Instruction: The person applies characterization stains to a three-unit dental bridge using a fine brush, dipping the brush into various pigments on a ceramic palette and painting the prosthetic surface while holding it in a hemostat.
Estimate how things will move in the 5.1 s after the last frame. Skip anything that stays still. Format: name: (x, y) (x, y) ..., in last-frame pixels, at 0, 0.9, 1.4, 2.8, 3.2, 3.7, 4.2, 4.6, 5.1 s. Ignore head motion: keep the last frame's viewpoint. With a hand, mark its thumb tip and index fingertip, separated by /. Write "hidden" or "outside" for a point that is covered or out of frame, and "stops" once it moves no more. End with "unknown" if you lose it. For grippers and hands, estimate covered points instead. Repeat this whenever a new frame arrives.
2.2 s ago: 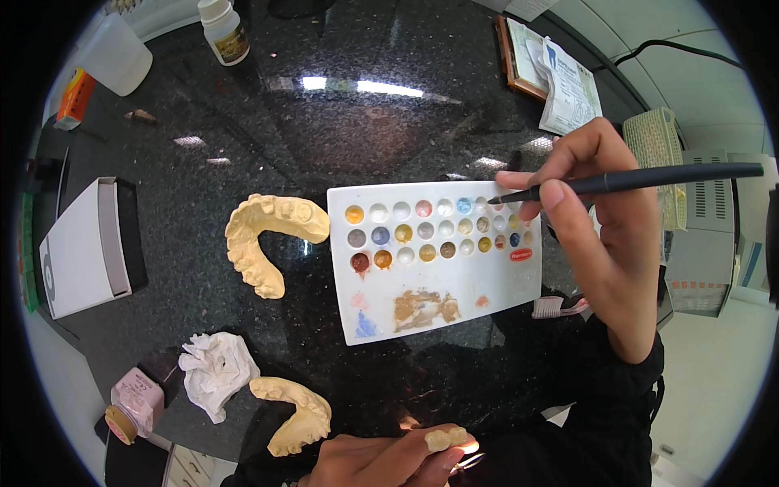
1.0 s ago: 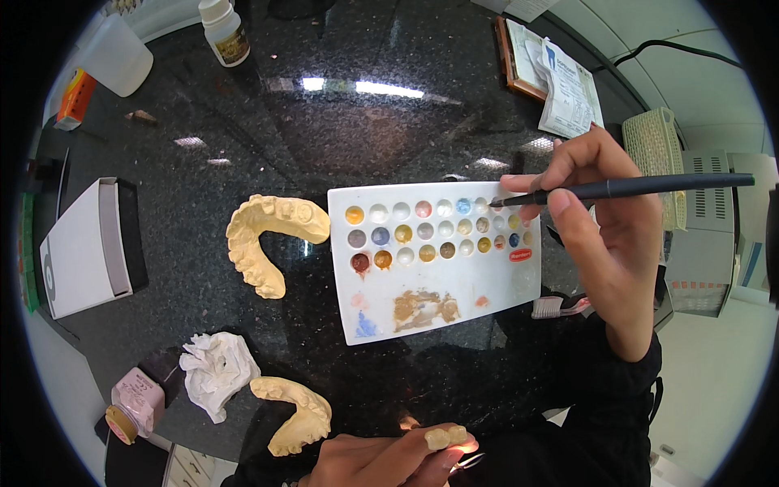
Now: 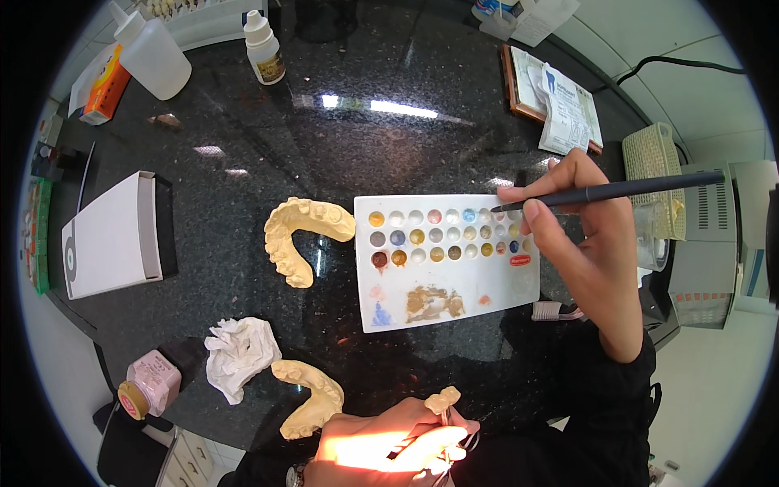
black fine-tipped brush: (611, 190) (658, 225) (613, 429) (529, 462) (528, 462) stops
steel hemostat: (450, 450) (448, 436) (481, 453) (484, 443) stops
three-unit dental bridge: (442, 399) (425, 370) (470, 391) stops
left hand: (444, 433)/(457, 419) (439, 413)/(445, 413) (483, 438)/(484, 432) (483, 431)/(483, 425) stops
right hand: (535, 208)/(546, 204) (620, 229)/(612, 224) (601, 426)/(610, 404) (510, 450)/(527, 437) (508, 451)/(527, 438) (501, 452)/(521, 444) (495, 456)/(508, 452) (495, 456)/(506, 454) (498, 456)/(512, 451)

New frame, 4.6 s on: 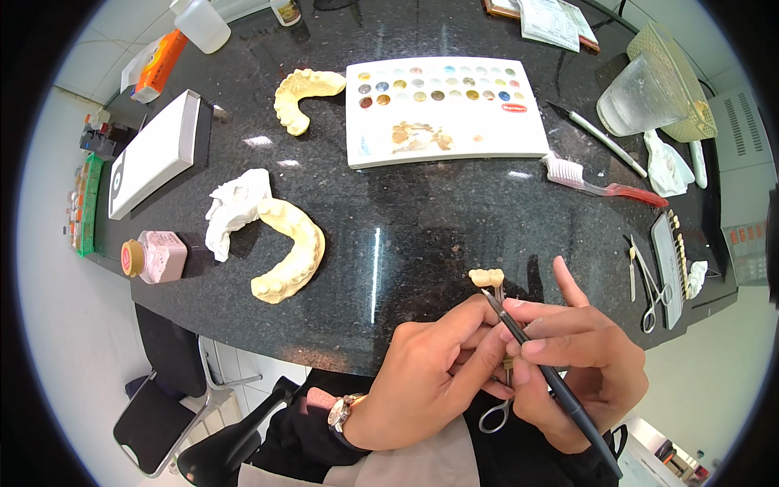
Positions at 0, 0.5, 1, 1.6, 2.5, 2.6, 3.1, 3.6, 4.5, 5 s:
black fine-tipped brush: (555, 382) (561, 377) (570, 374) (572, 380) (575, 382) (572, 388) (572, 383) (574, 383) (560, 392) (558, 395)
left hand: (504, 336)/(506, 328) (504, 336)/(511, 321) (509, 336)/(517, 321) (509, 335)/(516, 324) (510, 336)/(515, 323) (509, 338)/(514, 325) (510, 337)/(516, 324) (512, 337)/(516, 322) (509, 337)/(514, 323) (508, 342)/(517, 315)
right hand: (520, 365)/(533, 352) (522, 359)/(543, 346) (533, 350)/(559, 339) (537, 348)/(560, 340) (540, 349)/(564, 342) (538, 353)/(563, 347) (539, 352)/(563, 345) (539, 351)/(563, 344) (520, 369)/(549, 355) (518, 374)/(532, 364)

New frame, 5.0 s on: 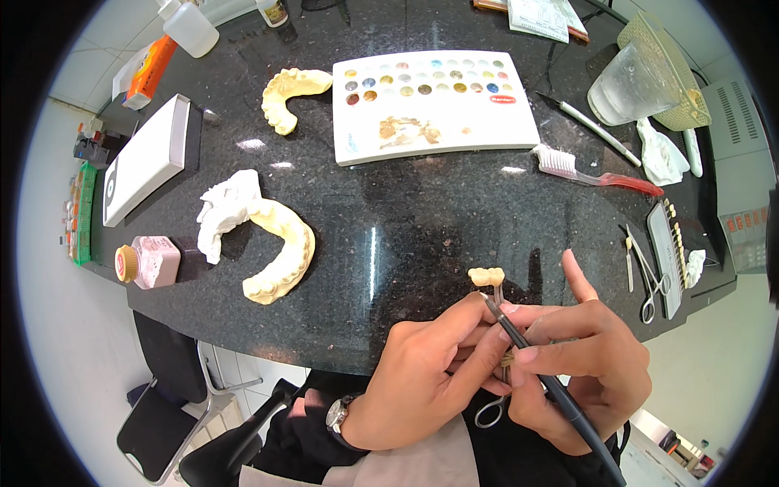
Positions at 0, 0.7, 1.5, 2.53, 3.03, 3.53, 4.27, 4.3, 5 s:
right hand: (514, 369)/(528, 358) (513, 365)/(534, 356) (522, 367)/(540, 359) (517, 367)/(540, 356) (519, 362)/(549, 352) (521, 364)/(557, 345) stops

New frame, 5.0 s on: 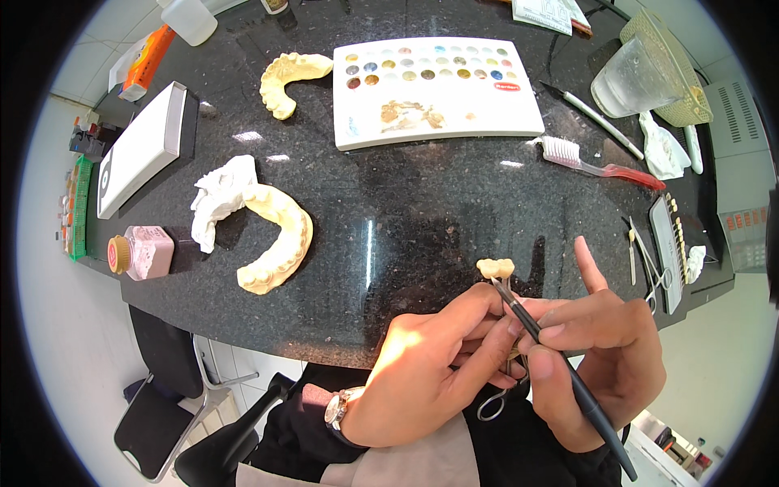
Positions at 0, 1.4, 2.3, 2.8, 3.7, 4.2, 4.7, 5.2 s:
black fine-tipped brush: (571, 377) (584, 384) (580, 394) (580, 389) (584, 385) (601, 377) (575, 401) (584, 399)
three-unit dental bridge: (495, 268) (481, 268) (484, 273) (487, 272) (490, 275) (478, 267) stops
right hand: (530, 358)/(564, 341) (538, 354)/(568, 341) (533, 357)/(561, 345) (531, 357)/(559, 345) (552, 361)/(575, 343) (568, 364)/(594, 345) (531, 386)/(558, 388) (542, 382)/(568, 381)

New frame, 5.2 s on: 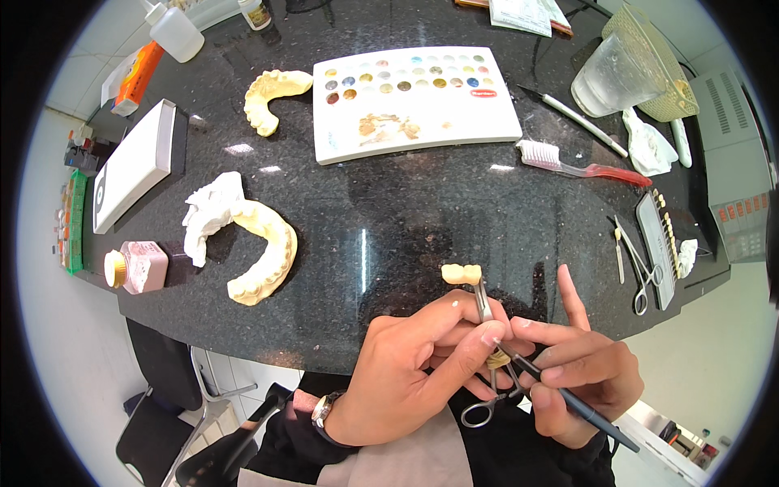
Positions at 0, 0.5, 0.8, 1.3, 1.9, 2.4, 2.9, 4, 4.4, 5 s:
black fine-tipped brush: (570, 399) (573, 393) (578, 391) (576, 385) (669, 328) (584, 365) (567, 376) (583, 354) (565, 355) (563, 353)
right hand: (527, 384)/(552, 382) (548, 382)/(568, 362) (548, 373)/(569, 357) (541, 378)/(561, 363) (665, 307)/(660, 293) (542, 339)/(570, 319) (511, 357)/(550, 342) (539, 342)/(564, 323) (521, 355)/(537, 329) (529, 347)/(538, 332)

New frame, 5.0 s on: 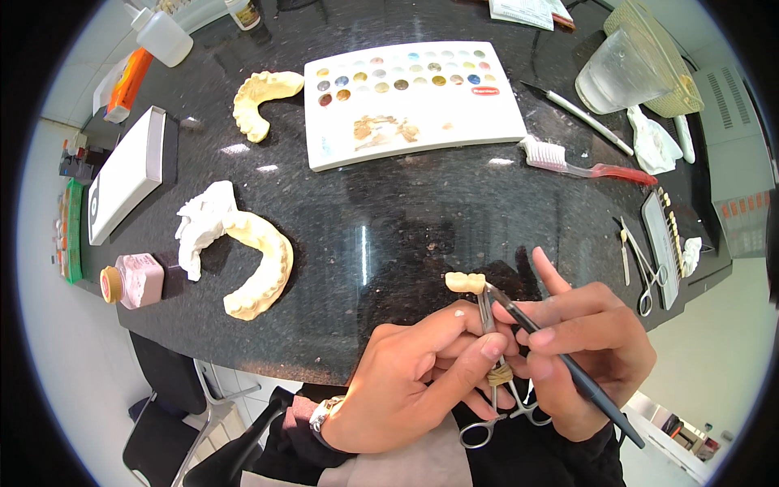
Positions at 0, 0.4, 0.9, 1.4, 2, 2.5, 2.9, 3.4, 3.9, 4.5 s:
black fine-tipped brush: (570, 366) (576, 378) (571, 379) (573, 374) (583, 362) (591, 368) (666, 400) (606, 446) (669, 432) (624, 459)
steel hemostat: (499, 371) (493, 371) (492, 374) (490, 374) (490, 374) (489, 375) (521, 385) (538, 421) (659, 360) (569, 384)
three-unit dental bridge: (465, 282) (460, 277) (458, 279) (457, 277) (460, 278) (463, 281) (506, 294) (510, 296) (707, 198) (560, 123)
left hand: (496, 344)/(503, 338) (486, 338)/(504, 339) (488, 338)/(503, 335) (484, 340)/(495, 341) (487, 337)/(503, 340) (486, 337)/(504, 338) (522, 353)/(524, 358) (559, 427)/(559, 383) unknown
right hand: (534, 361)/(544, 346) (532, 372)/(549, 350) (527, 372)/(540, 355) (529, 366)/(539, 346) (556, 340)/(572, 327) (575, 335)/(582, 328) (697, 353)/(641, 315) (558, 449)/(535, 428) (647, 411)/(621, 405) (592, 437)/(558, 431)

